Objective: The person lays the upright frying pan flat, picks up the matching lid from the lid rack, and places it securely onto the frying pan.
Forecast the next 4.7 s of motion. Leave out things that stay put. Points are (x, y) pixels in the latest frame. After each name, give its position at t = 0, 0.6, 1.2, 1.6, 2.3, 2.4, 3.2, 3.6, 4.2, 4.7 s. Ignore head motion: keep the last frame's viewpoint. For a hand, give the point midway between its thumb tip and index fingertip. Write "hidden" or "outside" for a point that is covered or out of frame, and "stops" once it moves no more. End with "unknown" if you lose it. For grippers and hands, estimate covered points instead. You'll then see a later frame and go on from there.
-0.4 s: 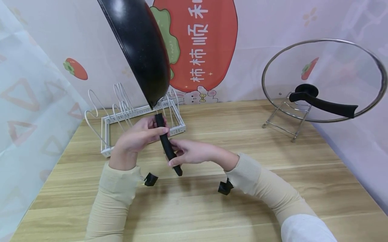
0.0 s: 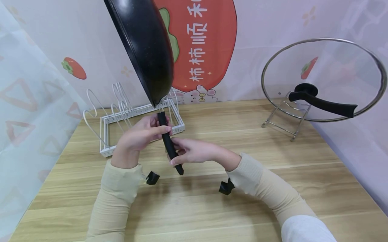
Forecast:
left hand: (169, 128) (171, 126) (175, 125) (177, 123) (181, 122) (182, 122) (189, 123) (193, 124) (198, 126) (201, 127)
right hand: (168, 158) (171, 156) (173, 155) (175, 154) (178, 154) (178, 154) (183, 155) (185, 156) (188, 155) (188, 159)

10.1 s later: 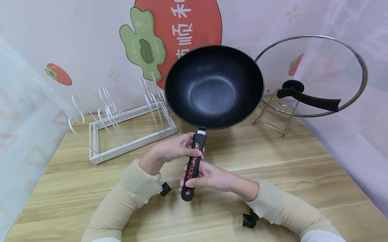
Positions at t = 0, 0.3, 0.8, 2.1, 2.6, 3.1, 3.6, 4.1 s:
left hand: (201, 149) (201, 150) (202, 151) (202, 157) (201, 160) (201, 162) stops
right hand: (184, 180) (184, 181) (184, 180) (185, 184) (183, 186) (184, 187) stops

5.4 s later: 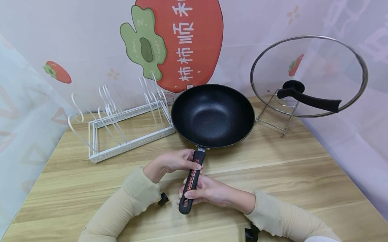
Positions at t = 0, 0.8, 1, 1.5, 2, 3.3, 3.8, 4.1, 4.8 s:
left hand: (201, 167) (201, 170) (201, 170) (201, 170) (201, 168) (202, 166) (198, 166) (196, 165) (194, 164)
right hand: (183, 192) (183, 194) (183, 194) (182, 194) (181, 194) (186, 197) (190, 200) (193, 200) (202, 193)

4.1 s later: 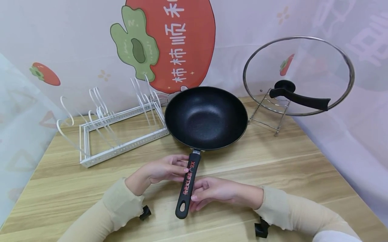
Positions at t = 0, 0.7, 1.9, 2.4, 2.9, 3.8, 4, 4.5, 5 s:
left hand: (190, 167) (189, 165) (196, 135) (207, 121) (224, 111) (244, 107) (246, 107) (253, 104) (258, 102)
right hand: (188, 201) (197, 194) (212, 160) (224, 140) (244, 111) (278, 88) (284, 85) (287, 82) (289, 85)

